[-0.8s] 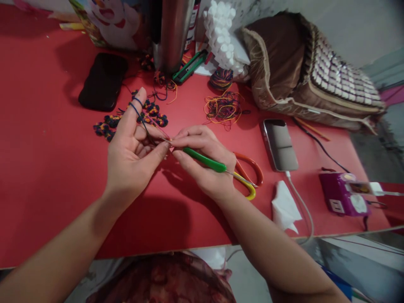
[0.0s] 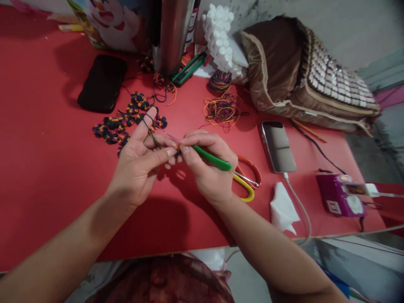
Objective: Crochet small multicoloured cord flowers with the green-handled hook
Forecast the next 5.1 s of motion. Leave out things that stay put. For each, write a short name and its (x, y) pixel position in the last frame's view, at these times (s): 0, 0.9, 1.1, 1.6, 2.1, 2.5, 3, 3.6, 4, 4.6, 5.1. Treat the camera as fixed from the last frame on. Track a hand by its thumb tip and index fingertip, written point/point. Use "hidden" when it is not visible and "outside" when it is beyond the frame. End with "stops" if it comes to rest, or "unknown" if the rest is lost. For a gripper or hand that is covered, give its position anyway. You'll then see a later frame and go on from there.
green-handled crochet hook: (212, 160) (217, 151) (219, 151) (221, 155) (215, 163) (209, 168) (198, 177) (191, 185) (192, 176) (189, 181) (192, 181)
unfinished multicoloured cord flower: (178, 151) (175, 147) (171, 146) (170, 143) (167, 144) (163, 144) (165, 145) (164, 148) (164, 145) (164, 147) (164, 142)
left hand: (178, 151)/(161, 107) (174, 143)/(156, 99) (174, 141)/(152, 95) (175, 139)/(153, 91) (168, 143)/(167, 109) (168, 143)/(171, 124) (165, 141)/(165, 113) (168, 139)/(158, 111) (162, 140)/(146, 106) (170, 139)/(157, 105) (171, 139)/(146, 107)
right hand: (180, 145)/(179, 147) (187, 144)/(185, 144) (189, 145)/(187, 147) (188, 148)/(186, 147) (179, 152)/(177, 156) (175, 155)/(172, 155) (169, 159)/(165, 156) (166, 163)/(161, 158) stops

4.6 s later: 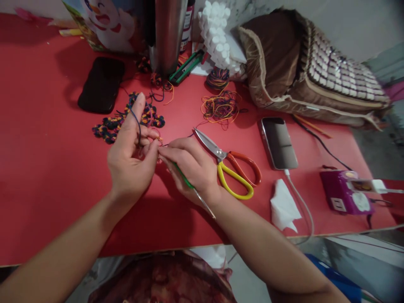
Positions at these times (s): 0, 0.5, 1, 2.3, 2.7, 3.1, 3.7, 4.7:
green-handled crochet hook: (184, 178) (187, 178) (201, 167) (220, 142) (227, 137) (227, 136) (210, 153) (199, 167)
unfinished multicoloured cord flower: (160, 145) (160, 141) (165, 142) (183, 138) (192, 135) (193, 133) (168, 154) (168, 147)
left hand: (165, 137)/(151, 104) (166, 137)/(142, 106) (167, 138)/(148, 110) (167, 138)/(165, 119) (189, 157)/(179, 162) (172, 165)/(158, 209) (156, 118)/(168, 119) (173, 140)/(154, 103)
right hand: (162, 159)/(153, 154) (163, 159)/(154, 154) (167, 153)/(163, 150) (195, 130)/(191, 128) (209, 125)/(199, 123) (206, 125)/(196, 123) (178, 153)/(171, 145) (168, 156)/(160, 148)

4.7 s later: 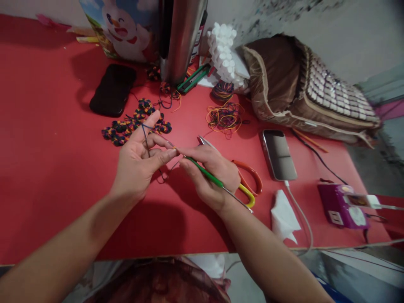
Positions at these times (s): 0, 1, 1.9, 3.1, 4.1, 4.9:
green-handled crochet hook: (206, 173) (205, 171) (193, 179) (204, 179) (202, 169) (199, 162)
left hand: (183, 146)/(165, 109) (173, 146)/(159, 110) (177, 148)/(157, 102) (178, 151)/(160, 102) (178, 149)/(161, 105) (171, 148)/(156, 103)
right hand: (177, 161)/(171, 153) (177, 161)/(170, 152) (172, 164)/(168, 153) (179, 169)/(169, 159) (182, 165)/(172, 153) (182, 160)/(176, 146)

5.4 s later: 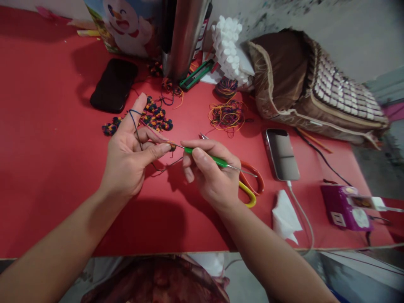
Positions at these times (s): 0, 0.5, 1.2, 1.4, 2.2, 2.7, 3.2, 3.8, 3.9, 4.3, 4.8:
green-handled crochet hook: (208, 157) (211, 157) (212, 158) (213, 157) (218, 157) (222, 155) (216, 155) (210, 153) (211, 153) (206, 167) (205, 168)
unfinished multicoloured cord flower: (172, 147) (170, 146) (170, 144) (170, 144) (167, 150) (169, 163) (172, 172) (177, 152) (179, 150) stops
left hand: (170, 144)/(156, 100) (172, 142)/(149, 91) (170, 141)/(147, 88) (170, 141)/(145, 89) (170, 148)/(175, 87) (174, 165)/(197, 105) (176, 169)/(192, 114) (182, 150)/(173, 109) (182, 148)/(175, 111) (183, 146)/(166, 102) (182, 148)/(168, 107)
right hand: (189, 149)/(183, 144) (192, 148)/(186, 144) (192, 147)/(187, 142) (192, 148)/(189, 142) (193, 147)/(191, 149) (198, 152)/(197, 153) (200, 155)/(196, 155) (195, 143)/(188, 142) (196, 140)/(188, 141) (185, 155)/(174, 147) (188, 159)/(181, 139)

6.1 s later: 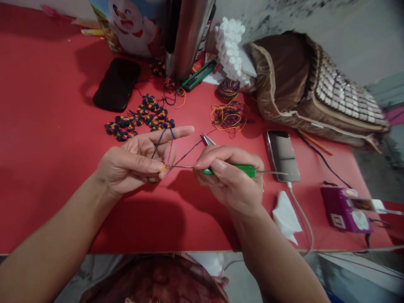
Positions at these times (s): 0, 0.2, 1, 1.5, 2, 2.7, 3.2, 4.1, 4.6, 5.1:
green-handled crochet hook: (230, 171) (229, 171) (228, 169) (227, 166) (226, 166) (239, 158) (228, 158) (222, 159) stops
unfinished multicoloured cord flower: (165, 168) (164, 170) (164, 167) (167, 165) (165, 168) (173, 152) (172, 143) (173, 146) stops
left hand: (169, 169)/(191, 132) (168, 170)/(193, 135) (166, 168)/(190, 130) (174, 164)/(187, 123) (166, 169)/(191, 137) (179, 147)/(177, 115) (177, 140)/(169, 109) (179, 144)/(172, 118) (179, 142)/(173, 116) (176, 142)/(171, 112)
right hand: (207, 160)/(197, 165) (207, 161)/(197, 166) (204, 157)/(196, 163) (204, 151)/(199, 159) (201, 154)/(195, 163) (219, 139)/(213, 149) (209, 141)/(201, 148) (203, 142)/(193, 147) (201, 143)/(193, 147) (205, 142)/(195, 146)

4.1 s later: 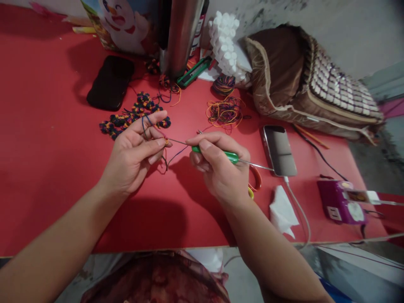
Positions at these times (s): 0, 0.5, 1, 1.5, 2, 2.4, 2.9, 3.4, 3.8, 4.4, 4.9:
green-handled crochet hook: (217, 154) (216, 154) (216, 154) (216, 154) (216, 153) (215, 154) (213, 156) (210, 160) (206, 158) (207, 153) (205, 153)
left hand: (174, 141)/(166, 115) (173, 139)/(166, 112) (171, 138)/(164, 108) (172, 138)/(167, 107) (172, 138)/(165, 106) (172, 138)/(166, 109) (176, 138)/(169, 113) (176, 138)/(168, 105) (176, 141)/(158, 95) (175, 135)/(166, 103) (177, 137)/(164, 102)
right hand: (197, 137)/(188, 143) (195, 138)/(187, 143) (199, 138)/(189, 142) (198, 138)/(188, 142) (200, 137)/(189, 141) (198, 138)/(188, 142) (195, 141)/(182, 144) (190, 144)/(177, 146) (190, 148)/(181, 140) (192, 141)/(183, 137) (193, 142)/(183, 137)

